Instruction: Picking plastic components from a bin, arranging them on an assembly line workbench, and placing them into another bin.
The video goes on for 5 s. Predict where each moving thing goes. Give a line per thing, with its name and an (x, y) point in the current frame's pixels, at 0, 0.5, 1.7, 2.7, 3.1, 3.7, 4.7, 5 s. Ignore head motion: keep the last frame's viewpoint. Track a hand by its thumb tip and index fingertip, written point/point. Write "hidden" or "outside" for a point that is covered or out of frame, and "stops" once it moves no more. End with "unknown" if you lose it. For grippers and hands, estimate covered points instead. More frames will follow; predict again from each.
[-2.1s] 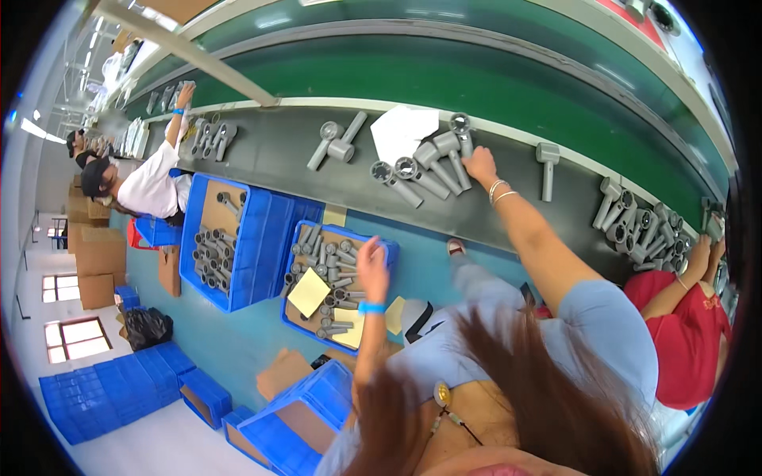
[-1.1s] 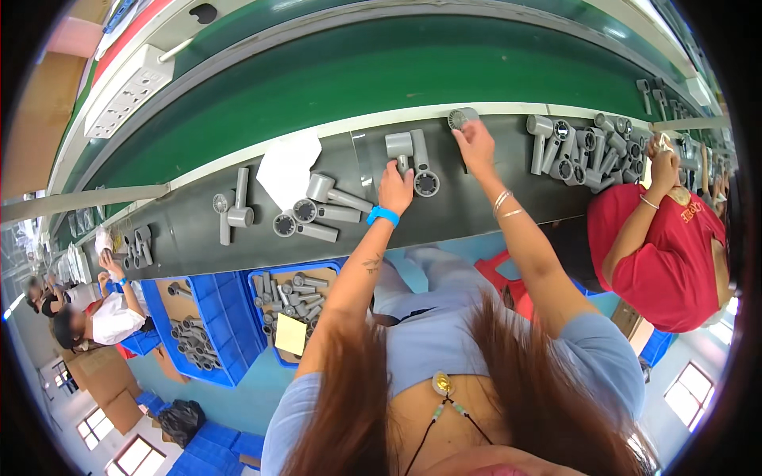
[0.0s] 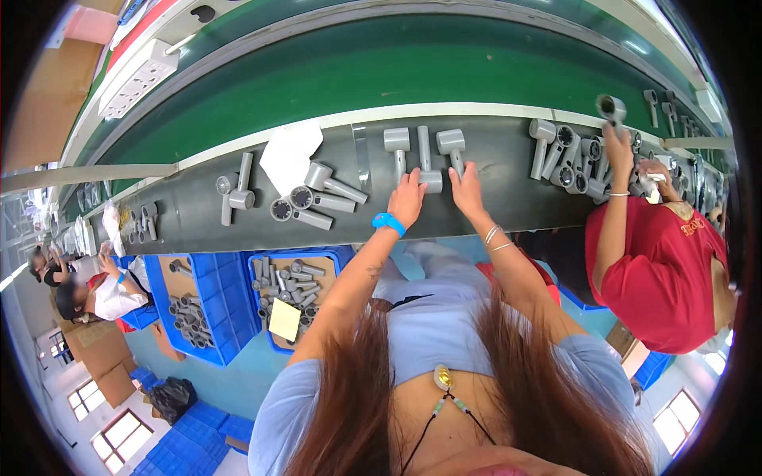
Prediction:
gray plastic fan housing: (299, 214) (299, 214) (299, 214) (299, 214) (295, 216) (316, 185) (343, 163) (341, 159)
gray plastic fan housing: (319, 200) (319, 200) (319, 200) (357, 156) stops
gray plastic fan housing: (331, 183) (333, 182) (377, 168) stops
gray plastic fan housing: (454, 150) (430, 151) (431, 156) (431, 156) (431, 156) (431, 156) (432, 150) (432, 150)
left hand: (425, 188)/(418, 171) (349, 190)/(328, 185) (367, 170)/(377, 159) (357, 180)/(343, 170) (315, 221)/(299, 222) (307, 172)/(323, 163) (347, 167)/(332, 153) (353, 174)/(345, 162)
right hand: (451, 169)/(462, 165) (427, 175)/(431, 166) (451, 196)/(448, 191) (445, 201)/(442, 198) (433, 195)/(430, 192) (451, 202)/(449, 199) (416, 174)/(415, 163) (407, 175)/(407, 161)

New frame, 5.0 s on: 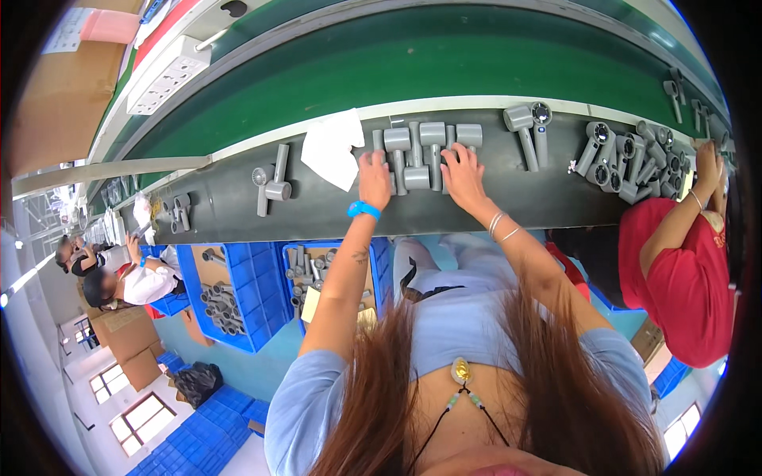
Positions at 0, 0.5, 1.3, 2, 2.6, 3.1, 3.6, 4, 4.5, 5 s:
gray plastic fan housing: (379, 152) (379, 149) (378, 165) (379, 164) (389, 216) (387, 392) (420, 458) (390, 449) (357, 421) (350, 406)
gray plastic fan housing: (398, 152) (396, 147) (397, 146) (397, 144) (367, 202) (375, 390) (413, 460) (385, 457) (351, 412) (346, 396)
gray plastic fan housing: (416, 162) (416, 160) (417, 155) (418, 155) hidden hidden hidden hidden (360, 410) (353, 396)
gray plastic fan housing: (433, 148) (431, 147) (433, 144) (434, 145) (491, 151) (342, 250) (392, 373) (352, 381) (347, 381) (322, 412)
left hand: (390, 167)/(382, 155) (410, 163)/(396, 155) (424, 161)/(409, 159) (427, 163)/(407, 163) (398, 219)/(394, 224) (394, 390)/(402, 381) (420, 457)/(422, 450) (391, 449)/(396, 447) (365, 410)/(364, 410) (358, 396)/(355, 396)
right hand: (444, 168)/(444, 154) (441, 166)/(450, 156) (430, 159)/(445, 151) (433, 165)/(447, 152) (468, 146)/(474, 148) (350, 254)/(353, 245) (396, 371)/(398, 364) (361, 376)/(362, 369) (356, 382)/(357, 375) (337, 417)/(336, 408)

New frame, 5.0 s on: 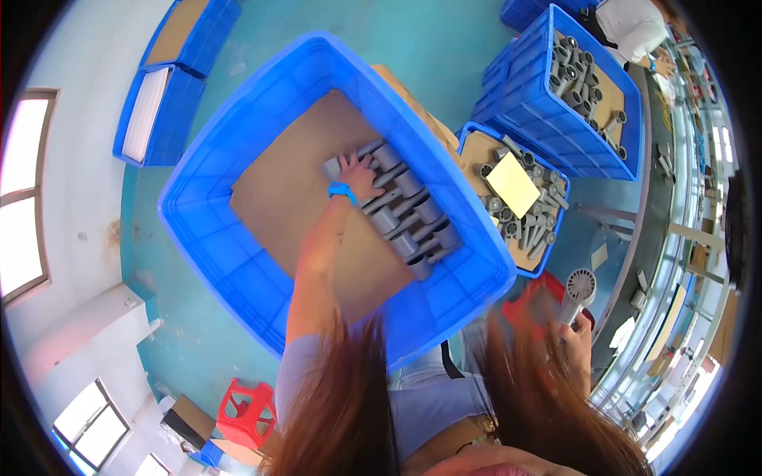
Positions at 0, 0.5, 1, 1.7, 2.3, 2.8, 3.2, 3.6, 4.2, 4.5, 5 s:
gray plastic fan housing: (573, 303) (328, 198) (314, 156) (330, 149) (331, 144) (331, 144) (331, 144) (331, 144) (331, 144) (331, 144) (315, 143)
gray plastic fan housing: hidden (341, 165) (313, 138) (326, 135) (329, 129) hidden hidden hidden (332, 122) (332, 122) (336, 114)
gray plastic fan housing: hidden (338, 132) (293, 131) (310, 127) (306, 122) stops
left hand: (381, 192)/(372, 180) (312, 216)/(306, 203) (249, 295)/(227, 280) (251, 297)/(233, 281) (251, 295)/(236, 281) (263, 241)/(241, 229) (538, 222)/(548, 189) (514, 330)/(522, 311) (349, 267)/(338, 253) (325, 198)/(317, 192) (318, 158)/(296, 142)
right hand: (557, 327)/(557, 319) (380, 224)/(374, 194) (343, 145)/(327, 141) (358, 140)/(340, 137) (357, 129)/(345, 125) (491, 474)/outside unknown

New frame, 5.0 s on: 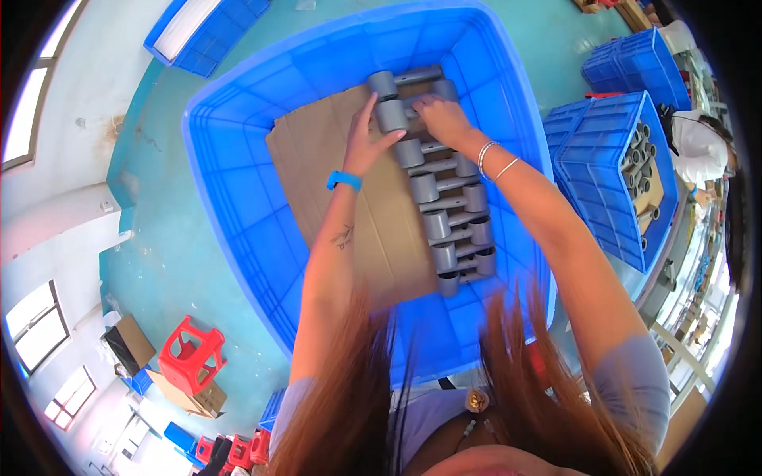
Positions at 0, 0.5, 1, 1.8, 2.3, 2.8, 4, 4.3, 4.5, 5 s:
gray plastic fan housing: (401, 114) (345, 126) (380, 116) (410, 107) (415, 102) (330, 122) (397, 87) (418, 94) (423, 85) (414, 90)
gray plastic fan housing: (438, 95) (422, 99) (415, 132) (437, 127) stops
gray plastic fan housing: (398, 82) (398, 82) (398, 82) (398, 82) (398, 82) (390, 82) (434, 110) stops
left hand: (396, 132)/(379, 104) (341, 148)/(320, 123) (381, 139)/(359, 126) (390, 123)/(377, 110) (419, 109)/(405, 90) (318, 134)/(314, 124) (411, 94)/(383, 67) (426, 102)/(430, 76) (428, 87)/(425, 69) (396, 106)/(381, 82)
right hand: (427, 116)/(420, 109) (424, 107)/(419, 103) (405, 125)/(408, 119) (432, 117)/(421, 97) (405, 79)/(436, 72) (420, 79)/(414, 71) (466, 231)/(461, 221) (477, 267)/(472, 256) (490, 276)/(487, 265) (490, 290)/(486, 280)

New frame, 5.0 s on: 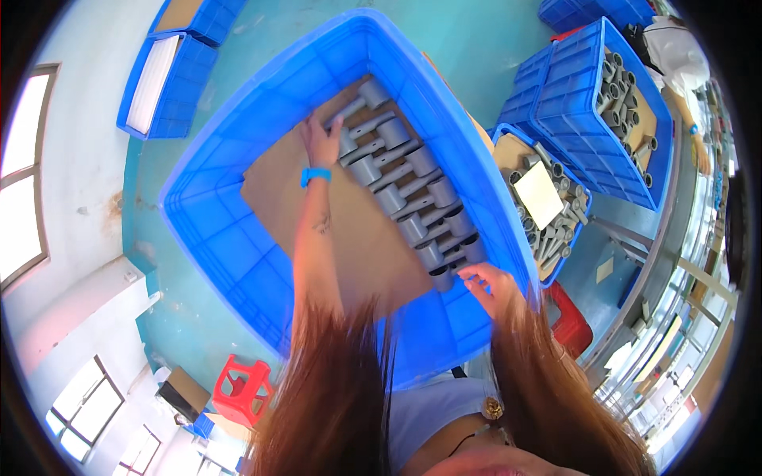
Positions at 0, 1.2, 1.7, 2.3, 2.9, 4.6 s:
gray plastic fan housing: (358, 102) (325, 98) hidden hidden hidden hidden
left hand: (344, 125)/(322, 108) (335, 147)/(325, 150) (367, 183)/(363, 174) (603, 326)/(606, 312) (603, 354)/(603, 350) (595, 364)/(602, 351)
right hand: (468, 283)/(464, 274) (522, 329)/(520, 319) (552, 382)/(555, 372) (534, 411)/(537, 408) (568, 385)/(565, 390) (561, 383)/(562, 383)

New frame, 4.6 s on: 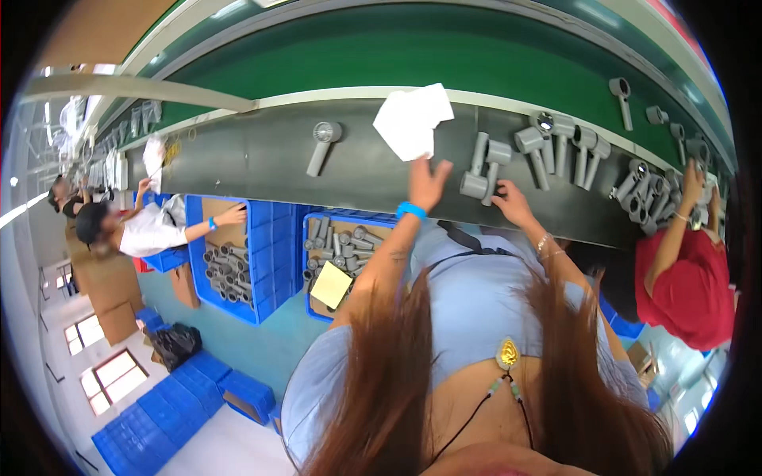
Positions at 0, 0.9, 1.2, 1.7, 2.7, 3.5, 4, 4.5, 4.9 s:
gray plastic fan housing: (323, 145) (441, 143) (463, 145) (465, 154) (469, 150) stops
gray plastic fan housing: (476, 170) (476, 170) (476, 170) (477, 172) (479, 168) (480, 158) (480, 151) (475, 154) (471, 161)
gray plastic fan housing: (495, 167) (493, 166) (493, 166) (493, 166) (493, 166) (492, 157) (491, 155) (485, 153) (480, 156)
gray plastic fan housing: (532, 152) (532, 152) (532, 152) (529, 159) (511, 167) (517, 167) (514, 156) (508, 153) (504, 151)
gray plastic fan housing: (545, 136) (545, 136) (545, 136) (545, 136) (545, 136) (545, 136) (543, 132) (523, 166) (518, 172)
gray plastic fan housing: (621, 100) (621, 100) (621, 100) (621, 100) (621, 100) (621, 100) (621, 100) (621, 100) (539, 64)
left hand: (441, 168)/(422, 154) (438, 162)/(432, 151) (464, 167)/(456, 154) (471, 186)/(455, 161) (471, 182)/(468, 163) (492, 195)/(503, 180) (505, 208)/(523, 184) (499, 197)/(518, 178) (499, 204)/(513, 178)
right hand: (494, 198)/(500, 183) (505, 199)/(506, 195) (511, 198)/(511, 194) (526, 183)/(537, 174) (506, 183)/(525, 159) (510, 195)/(521, 176) (536, 159)/(548, 146) (518, 193)/(528, 184) (543, 94)/(554, 89)

